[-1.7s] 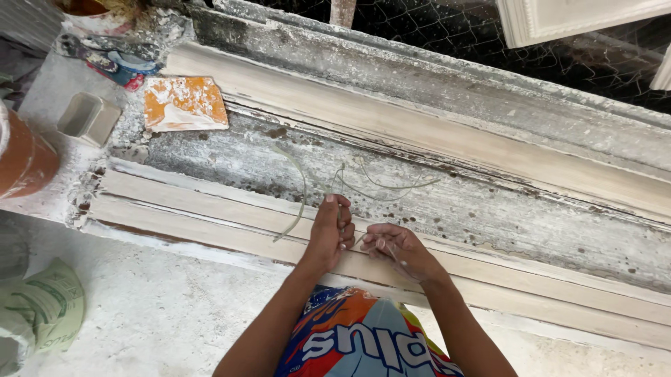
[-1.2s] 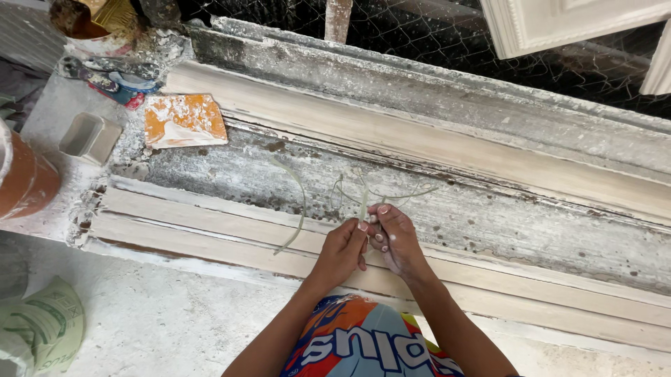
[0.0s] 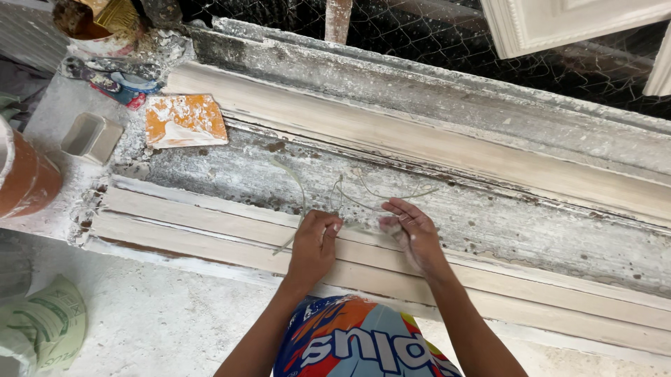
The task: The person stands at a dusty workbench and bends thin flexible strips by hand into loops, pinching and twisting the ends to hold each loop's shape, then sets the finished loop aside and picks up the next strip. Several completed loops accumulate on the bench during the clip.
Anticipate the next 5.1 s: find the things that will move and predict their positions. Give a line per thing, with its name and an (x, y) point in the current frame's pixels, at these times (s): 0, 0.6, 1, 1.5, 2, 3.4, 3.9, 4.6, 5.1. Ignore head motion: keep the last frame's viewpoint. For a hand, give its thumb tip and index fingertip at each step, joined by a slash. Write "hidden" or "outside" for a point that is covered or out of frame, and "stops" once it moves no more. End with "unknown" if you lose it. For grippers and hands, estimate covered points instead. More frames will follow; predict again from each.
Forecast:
thin pale green strip: (359, 224) (365, 225) (367, 230) (380, 248) (384, 247) (375, 224) (379, 229) (373, 226) (343, 238)
left hand: (337, 225)/(338, 222) (361, 240)/(359, 237) (363, 261)/(368, 254) (374, 272)/(377, 271) (372, 271)/(380, 260) (371, 234)/(370, 223) (371, 235)/(378, 232) (370, 224)/(371, 226) (343, 244)/(341, 241)
right hand: (391, 216)/(381, 204) (366, 219)/(356, 217) (367, 243)/(357, 243) (378, 268)/(372, 270) (381, 252)/(374, 251) (379, 227)/(382, 226) (379, 228)/(380, 222) (375, 225)/(375, 224) (348, 228)/(349, 230)

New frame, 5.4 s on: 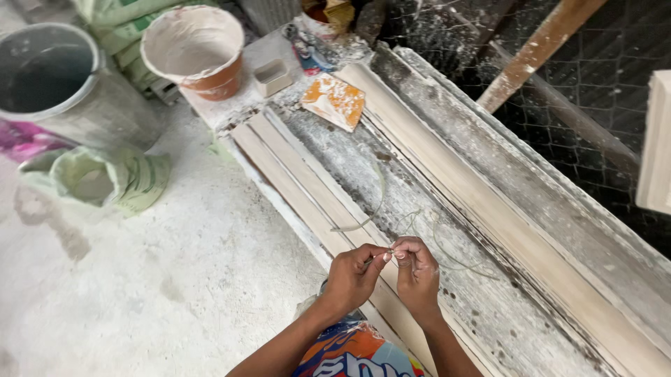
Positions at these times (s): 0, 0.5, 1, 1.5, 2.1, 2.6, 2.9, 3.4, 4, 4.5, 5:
thin pale green strip: (392, 252) (389, 287) (425, 292) (442, 306) (436, 303) (423, 297) (443, 323) (448, 304) (416, 306) (447, 321) (407, 294)
left hand: (387, 258)/(386, 256) (387, 291)/(387, 286) (412, 296)/(419, 294) (422, 301)/(417, 312) (422, 315)/(437, 323) (403, 281)/(411, 283) (433, 346)/(442, 353) (417, 299)/(427, 310) (414, 276)/(415, 272) (446, 345)/(446, 349) (402, 264)/(395, 259)
right hand: (397, 251)/(397, 252) (398, 282)/(395, 281) (420, 295)/(414, 279) (461, 307)/(452, 314) (457, 296)/(443, 291) (443, 309)/(450, 317) (449, 304)/(450, 301) (469, 301)/(468, 307) (429, 321)/(436, 325) (451, 297)/(455, 298) (418, 306)/(424, 310)

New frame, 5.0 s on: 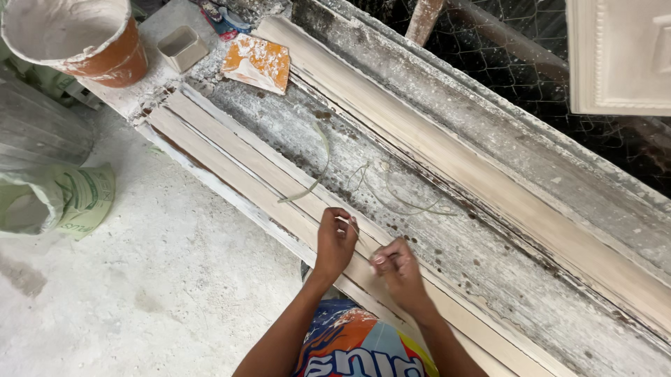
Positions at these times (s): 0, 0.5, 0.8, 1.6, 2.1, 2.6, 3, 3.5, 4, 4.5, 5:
thin pale green strip: (364, 247) (379, 258) (351, 244) (351, 179) (360, 175) stops
thin pale green strip: (385, 205) (385, 205) (385, 205) (384, 205) (424, 224) (430, 222) (402, 224) (399, 212) (393, 213) (394, 206) (399, 211)
left hand: (355, 220)/(348, 216) (376, 270)/(377, 273) (346, 221)/(341, 219) (350, 195)/(347, 194) (351, 213)/(354, 197) (397, 268)/(411, 260) (400, 232)/(405, 240) (397, 230)/(392, 248) (390, 229)/(388, 247) (370, 220)/(393, 210) (374, 204)/(377, 207)
right hand: (377, 257)/(384, 259) (396, 241)/(397, 245) (364, 254)/(366, 255) (416, 199)/(426, 214) (435, 220)/(430, 225) (441, 220)/(435, 224) (430, 222)/(421, 224) (415, 214)/(399, 216) (395, 218)/(383, 222) (391, 226)/(388, 227) (422, 227)/(416, 216)

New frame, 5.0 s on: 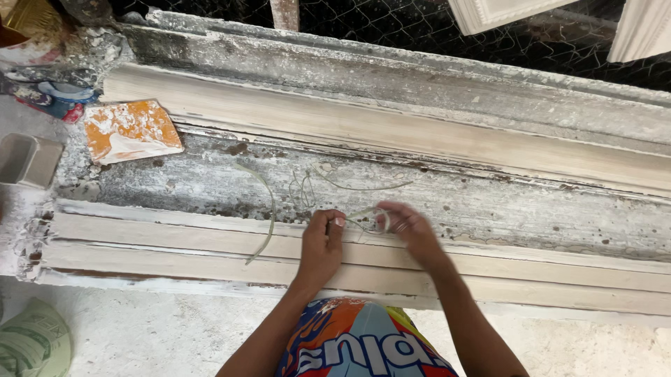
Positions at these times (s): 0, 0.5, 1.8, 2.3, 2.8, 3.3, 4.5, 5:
thin pale green strip: (366, 219) (373, 214) (379, 256) (374, 241) (386, 238) (392, 230) (423, 237) (431, 248)
left hand: (339, 220)/(343, 220) (357, 238)/(356, 239) (364, 265)/(369, 264) (368, 231)/(370, 232) (382, 230)/(381, 230) (387, 235)/(391, 227) (424, 241)/(419, 241) (428, 258)/(430, 251)
right hand: (391, 215)/(380, 205) (365, 223)/(354, 223) (381, 254)/(379, 252) (378, 237)/(380, 234) (390, 234)/(398, 236) (396, 233)/(398, 230) (423, 242)/(419, 234) (434, 250)/(432, 245)

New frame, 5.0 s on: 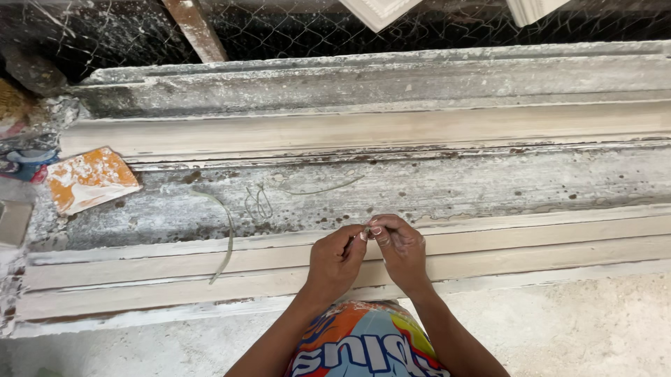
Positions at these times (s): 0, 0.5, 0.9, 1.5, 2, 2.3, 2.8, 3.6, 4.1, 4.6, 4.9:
thin pale green strip: (369, 227) (380, 218) (368, 212) (377, 220) (364, 220) (363, 212) (363, 216) (375, 220) (351, 221) (378, 241) (365, 230)
left hand: (363, 236)/(366, 230) (367, 227)/(373, 224) (358, 211)/(364, 214) (364, 223)/(356, 237) (356, 219)/(362, 213) (366, 226)/(367, 217) (344, 220)/(347, 226) (337, 223)/(349, 225) (344, 204)/(354, 197) (375, 261)/(379, 266) (353, 223)/(358, 220)
right hand: (375, 230)/(372, 226) (384, 222)/(384, 198) (375, 219)/(374, 226) (396, 218)/(396, 228) (375, 219)/(366, 215) (372, 218)/(367, 210) (377, 217)/(371, 220) (398, 198)/(384, 204) (370, 239)/(382, 240) (390, 216)/(393, 220) (382, 230)/(388, 231)

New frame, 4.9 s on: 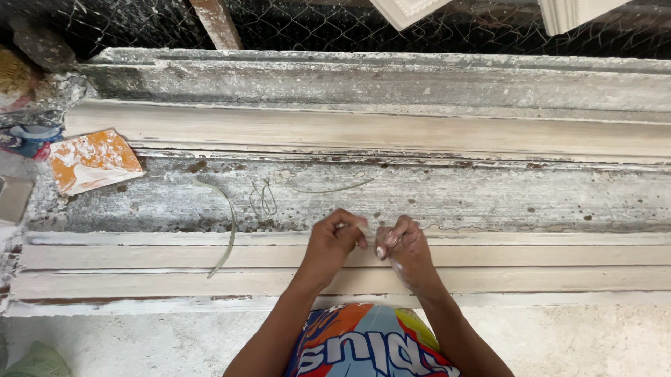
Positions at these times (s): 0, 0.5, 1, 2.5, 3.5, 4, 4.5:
thin pale green strip: (372, 238) (387, 253) (358, 225) (358, 234) (268, 197) stops
thin pale green strip: (327, 191) (327, 191) (327, 191) (327, 191) (327, 191) (352, 187) (348, 208)
left hand: (360, 229)/(365, 226) (374, 275)/(382, 285) (339, 211)/(348, 205) (352, 227)/(342, 233) (281, 216)/(278, 207) (332, 211)/(335, 201) (347, 256)/(356, 242)
right hand: (390, 239)/(395, 241) (396, 230)/(399, 233) (386, 235)/(392, 238) (379, 228)/(380, 234) (374, 225)/(368, 222) (379, 222)/(371, 218) (362, 221)/(357, 212)

